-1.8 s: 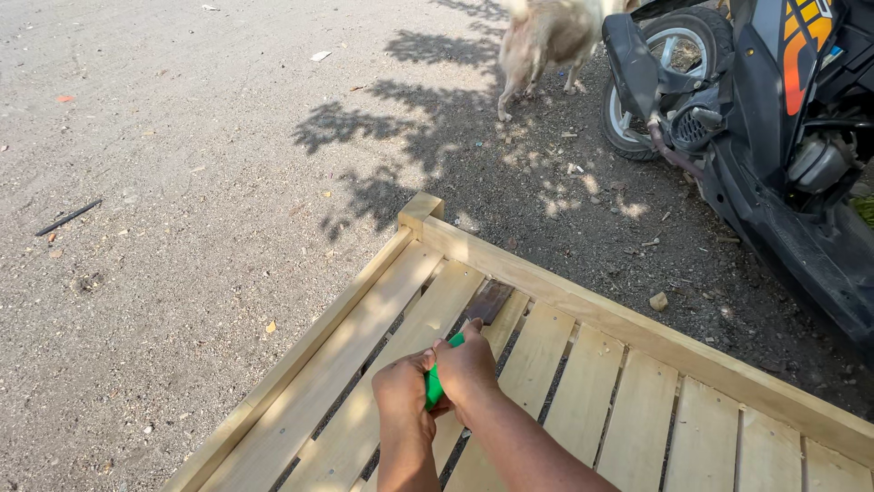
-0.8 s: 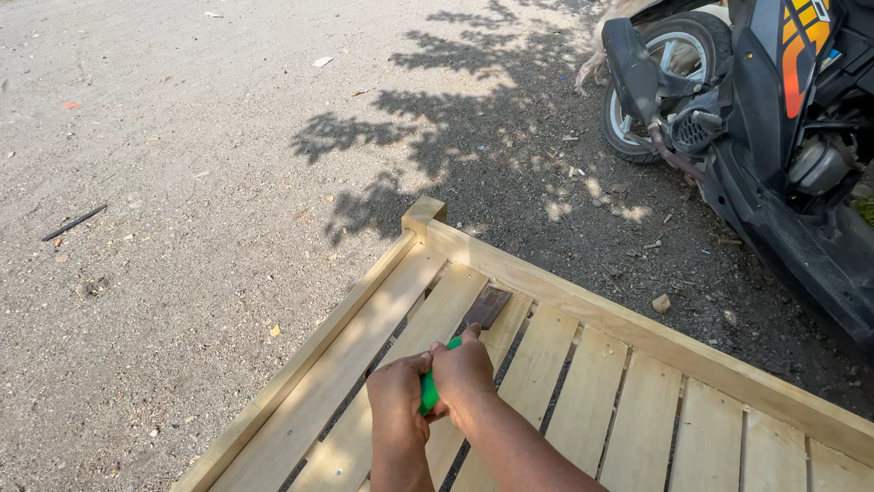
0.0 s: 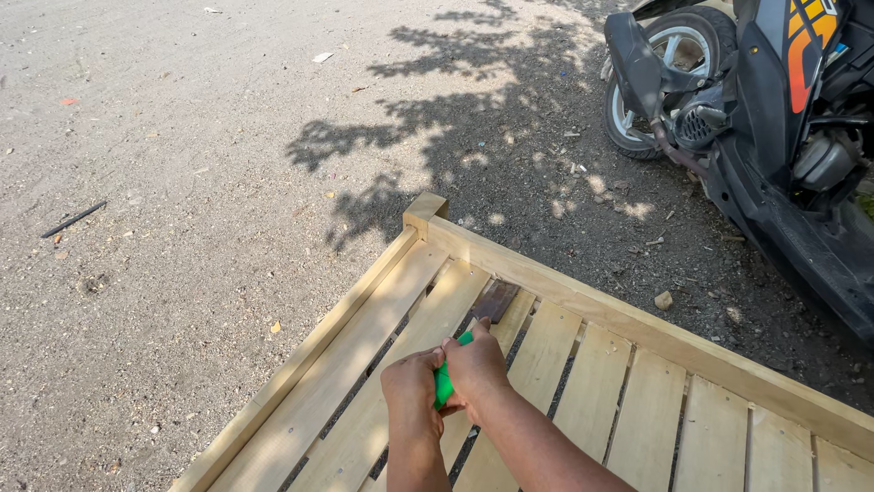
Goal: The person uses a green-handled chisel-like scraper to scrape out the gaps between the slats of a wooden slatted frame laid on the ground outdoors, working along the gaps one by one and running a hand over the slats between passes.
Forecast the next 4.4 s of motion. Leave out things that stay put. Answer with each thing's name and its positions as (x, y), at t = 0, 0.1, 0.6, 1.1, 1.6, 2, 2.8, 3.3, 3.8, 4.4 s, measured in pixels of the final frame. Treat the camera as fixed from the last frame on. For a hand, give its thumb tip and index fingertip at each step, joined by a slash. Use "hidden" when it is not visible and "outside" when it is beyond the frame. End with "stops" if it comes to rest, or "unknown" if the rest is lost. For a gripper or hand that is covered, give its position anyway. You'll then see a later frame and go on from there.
green-handled chisel: (474, 324) (474, 323) (468, 327) (466, 326) (462, 329) (461, 330) (464, 333) (476, 320) (504, 347) (525, 334)
left hand: (439, 349)/(444, 348) (437, 344)/(442, 344) (427, 347)/(434, 345) (427, 347)/(435, 349) (423, 354)/(431, 353) (421, 360)/(429, 358) (426, 366)/(433, 364) (441, 345)/(443, 342) (468, 364)/(472, 368) (475, 363)/(458, 347)
right hand: (445, 337)/(486, 315) (447, 339)/(485, 320) (437, 343)/(480, 325) (436, 341)/(475, 323) (434, 345)/(476, 325) (431, 349)/(475, 329) (438, 357)/(482, 325) (454, 338)/(485, 317) (489, 378)/(491, 363) (549, 379)/(550, 342)

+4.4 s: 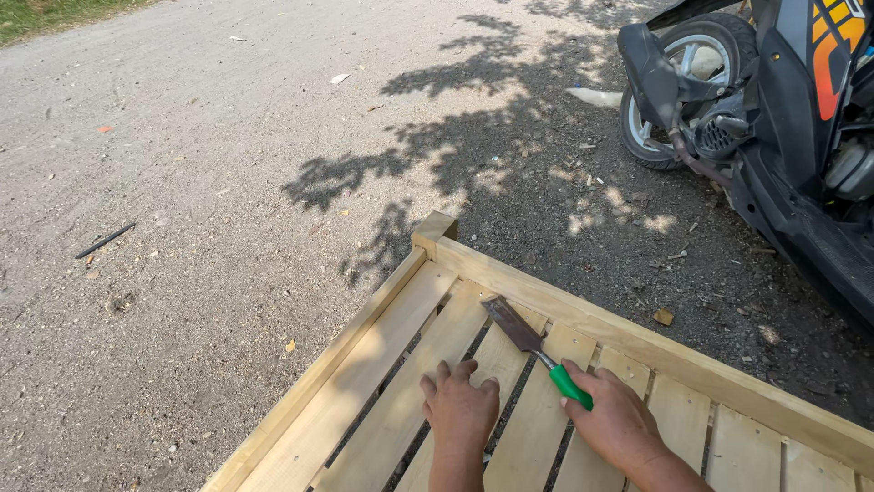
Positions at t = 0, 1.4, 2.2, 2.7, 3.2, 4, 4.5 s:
green-handled chisel: (541, 354) (552, 341) (537, 333) (537, 332) (548, 334) (540, 340) (521, 325)
right hand: (566, 402)/(566, 362) (577, 375)/(569, 342) (564, 364)/(555, 333) (559, 364)/(552, 331) (575, 365)/(566, 334) (566, 374)/(561, 343) (545, 356)/(544, 328)

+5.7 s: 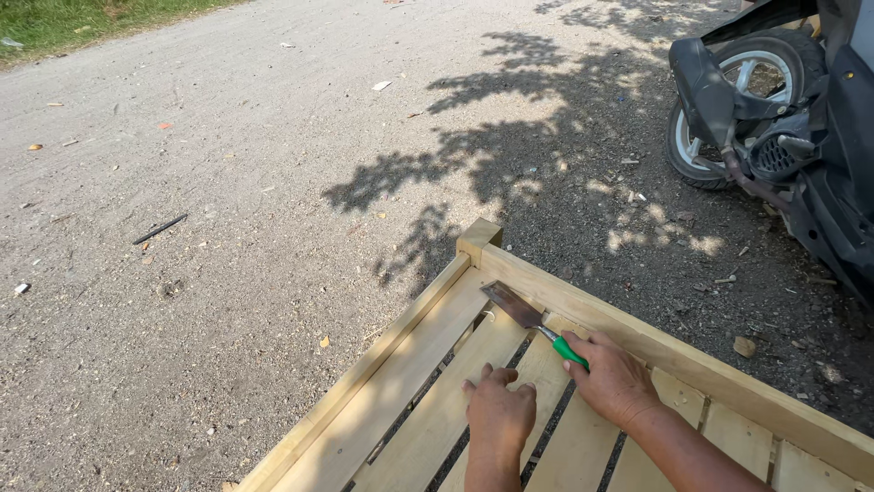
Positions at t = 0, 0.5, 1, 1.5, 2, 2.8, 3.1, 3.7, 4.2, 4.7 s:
green-handled chisel: (545, 331) (551, 326) (540, 320) (542, 321) (538, 321) (530, 290) (528, 298) (520, 333) (479, 320) (480, 315)
left hand: (530, 387)/(515, 373) (529, 390)/(512, 375) (531, 388)/(515, 375) (534, 389)/(519, 378) (536, 390)/(519, 378) (537, 394)/(519, 381) (535, 393)/(519, 380) (518, 375)/(513, 366) (468, 359)/(470, 355) (471, 354)/(466, 355)
right hand: (568, 362)/(565, 331) (575, 357)/(569, 327) (565, 349)/(558, 322) (565, 350)/(556, 320) (572, 366)/(576, 341) (564, 312)/(563, 287) (561, 323)/(560, 299) (537, 383)/(547, 352) (490, 334)/(471, 371) (488, 324)/(462, 359)

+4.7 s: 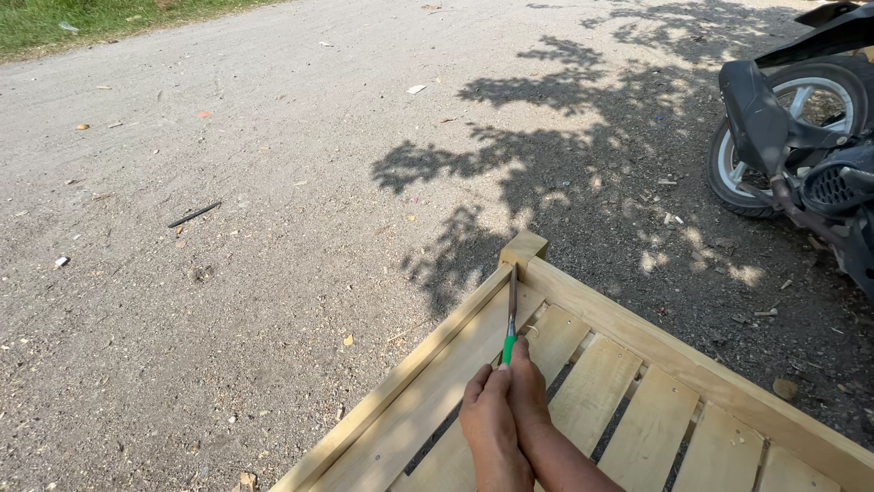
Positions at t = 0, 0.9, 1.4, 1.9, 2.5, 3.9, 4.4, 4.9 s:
green-handled chisel: (511, 328) (503, 331) (499, 327) (500, 328) (501, 323) (497, 324) (506, 325) (555, 370)
left hand: (500, 367)/(493, 367) (473, 373)/(476, 370) (471, 367)/(470, 360) (477, 361)/(458, 365) (503, 355)/(470, 359) (471, 374)/(469, 363) (482, 365)/(477, 367) (551, 396)/(548, 401)
right hand: (519, 337)/(489, 371) (488, 355)/(489, 364) (482, 345)/(486, 341) (480, 334)/(482, 341) (479, 329)/(476, 348) (476, 337)/(472, 359) (485, 334)/(486, 361) (556, 411)/(561, 417)

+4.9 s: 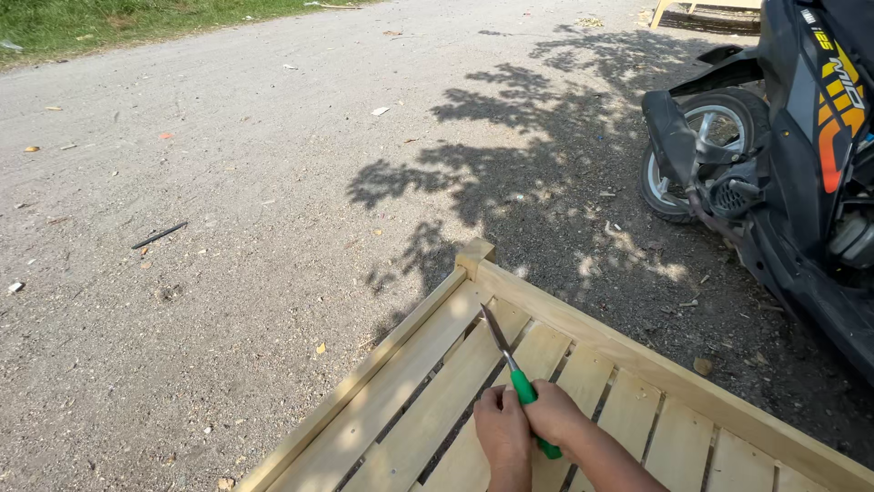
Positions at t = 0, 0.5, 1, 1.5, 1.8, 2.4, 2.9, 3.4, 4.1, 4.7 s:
green-handled chisel: (511, 362) (528, 442) (514, 454) (518, 441) (529, 438) (534, 451) (525, 441) (526, 432) (528, 456) (533, 425)
left hand: (508, 386)/(507, 391) (508, 435)/(493, 402) (473, 440)/(458, 415) (482, 453)/(463, 425) (475, 444)/(466, 413) (495, 427)/(479, 400) (492, 431)/(481, 409) (486, 431)/(477, 408) (487, 425)/(474, 402) (487, 423)/(472, 402)
right hand: (513, 398)/(518, 404) (539, 487)/(547, 442) (527, 488)/(531, 444) outside/(538, 448) (545, 488)/(547, 447) outside/(552, 459) (538, 489)/(546, 446) (540, 486)/(546, 445) outside/(547, 462) (547, 477)/(552, 436)

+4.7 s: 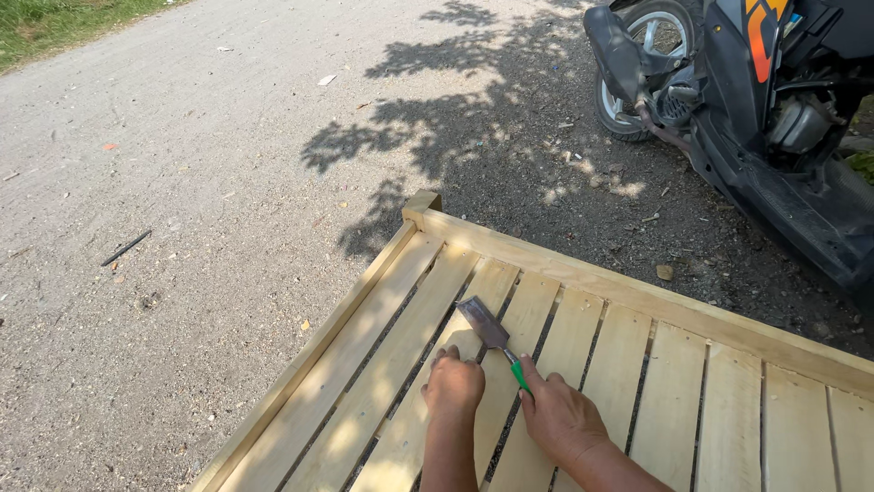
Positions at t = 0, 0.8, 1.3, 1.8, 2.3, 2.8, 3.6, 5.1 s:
green-handled chisel: (509, 355) (510, 351) (513, 344) (520, 356) (529, 362) (531, 363) (526, 327) (516, 331)
left hand: (468, 363)/(454, 347) (470, 359)/(452, 350) (477, 358)/(458, 349) (487, 349)/(464, 342) (483, 356)/(469, 352) stops
right hand: (526, 398)/(529, 362) (527, 393)/(530, 357) (530, 385)/(532, 349) (539, 396)/(538, 357) (548, 407)/(548, 366) (549, 405)/(549, 365) (539, 361)/(544, 331) (531, 371)/(534, 338)

